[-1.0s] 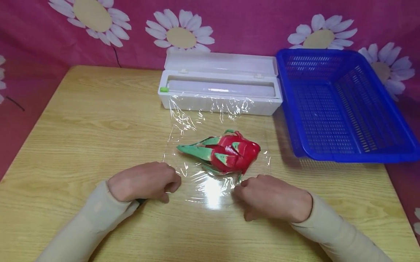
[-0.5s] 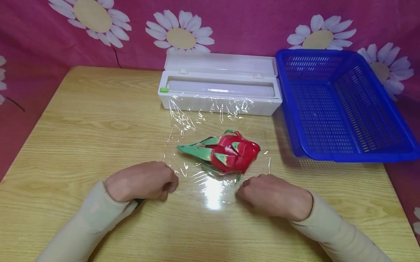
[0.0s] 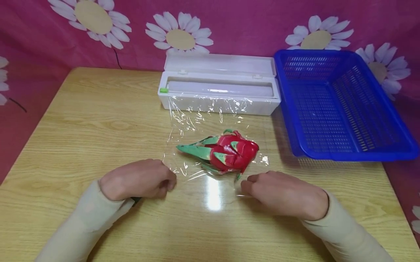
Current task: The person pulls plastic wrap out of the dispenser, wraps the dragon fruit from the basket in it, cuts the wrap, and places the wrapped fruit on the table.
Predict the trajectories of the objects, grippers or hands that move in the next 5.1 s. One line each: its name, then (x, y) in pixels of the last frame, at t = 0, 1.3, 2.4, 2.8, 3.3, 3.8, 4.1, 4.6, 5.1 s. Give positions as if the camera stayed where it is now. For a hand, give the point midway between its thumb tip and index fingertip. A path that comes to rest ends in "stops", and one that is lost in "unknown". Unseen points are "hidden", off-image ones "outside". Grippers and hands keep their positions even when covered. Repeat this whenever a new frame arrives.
left hand: (167, 188) (168, 173) (189, 145) (201, 142) (207, 142) (208, 140) (208, 138) (208, 136) (207, 142)
right hand: (251, 195) (262, 180) (256, 162) (255, 160) (250, 159) (248, 155) (244, 151) (245, 154) (240, 158)

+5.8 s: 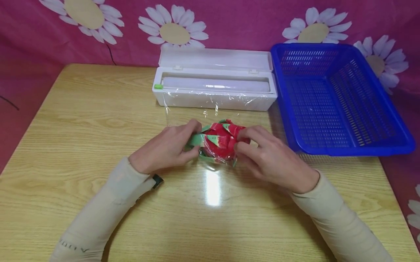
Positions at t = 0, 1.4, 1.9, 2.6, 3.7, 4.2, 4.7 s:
red and green dragon fruit: (217, 141) (216, 132) (215, 129) (214, 124) (218, 121) (220, 117) (218, 111)
clear plastic wrap sheet: (213, 130) (212, 124) (212, 122) (212, 119) (215, 117) (217, 114) (216, 109)
left hand: (203, 141) (207, 139) (207, 135) (205, 126) (204, 119) (202, 114) (201, 108)
right hand: (239, 153) (234, 138) (232, 132) (232, 123) (237, 120) (239, 117) (238, 114)

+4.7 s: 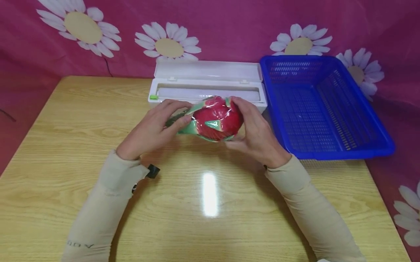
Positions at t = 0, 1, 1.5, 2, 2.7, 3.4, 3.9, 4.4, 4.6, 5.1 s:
red and green dragon fruit: (211, 119) (214, 103) (213, 95) (211, 88) (212, 78) (212, 77) (212, 76) (214, 77) (214, 77) (215, 80)
clear plastic wrap sheet: (209, 116) (210, 103) (209, 95) (207, 88) (208, 80) (209, 78) (209, 78) (210, 78) (211, 79) (212, 81)
left hand: (195, 115) (182, 110) (183, 104) (177, 92) (173, 81) (172, 79) (170, 79) (169, 81) (169, 83) (168, 88)
right hand: (229, 121) (236, 107) (234, 101) (231, 95) (233, 85) (235, 85) (236, 85) (240, 86) (242, 86) (244, 88)

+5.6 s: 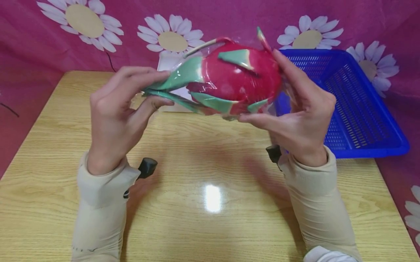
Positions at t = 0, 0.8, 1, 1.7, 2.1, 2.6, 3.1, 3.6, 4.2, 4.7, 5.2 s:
red and green dragon fruit: (225, 79) (226, 90) (227, 92) (236, 99) (230, 110) (229, 110) (232, 111) (232, 112) (231, 116) stops
clear plastic wrap sheet: (220, 80) (221, 90) (222, 93) (231, 99) (224, 110) (224, 111) (228, 111) (228, 113) (229, 116) stops
left hand: (174, 89) (173, 95) (175, 101) (179, 110) (166, 121) (170, 122) (181, 122) (184, 117) (188, 121) (188, 124) (190, 125)
right hand: (257, 86) (262, 93) (264, 92) (272, 89) (266, 94) (267, 95) (269, 95) (268, 97) (259, 96) (256, 99) (260, 100)

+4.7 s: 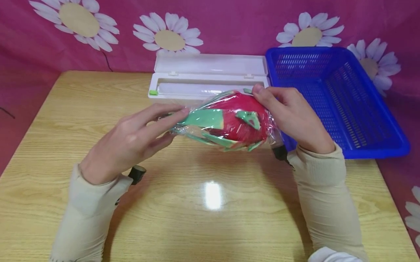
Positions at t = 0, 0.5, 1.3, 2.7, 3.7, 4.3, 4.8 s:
red and green dragon fruit: (227, 119) (228, 119) (221, 108) (216, 101) (217, 88) (217, 90) (215, 93)
clear plastic wrap sheet: (224, 120) (226, 120) (219, 109) (213, 103) (214, 90) (214, 91) (213, 94)
left hand: (184, 126) (186, 127) (179, 115) (176, 109) (174, 99) (171, 97) (170, 98)

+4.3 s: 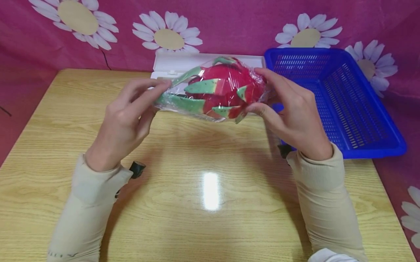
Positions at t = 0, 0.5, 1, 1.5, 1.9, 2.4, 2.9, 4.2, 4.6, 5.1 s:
red and green dragon fruit: (217, 89) (215, 92) (215, 91) (214, 89) (216, 88) (219, 92) (220, 100) (215, 113) (214, 121) (210, 119)
clear plastic wrap sheet: (213, 90) (212, 93) (213, 93) (211, 90) (212, 89) (215, 93) (216, 101) (212, 114) (211, 122) (207, 121)
left hand: (170, 96) (169, 96) (169, 92) (162, 87) (157, 88) (153, 93) (144, 100) (163, 104) (164, 111) (166, 111)
right hand: (251, 92) (251, 91) (253, 89) (255, 86) (260, 86) (267, 89) (275, 96) (253, 124) (255, 121) (245, 126)

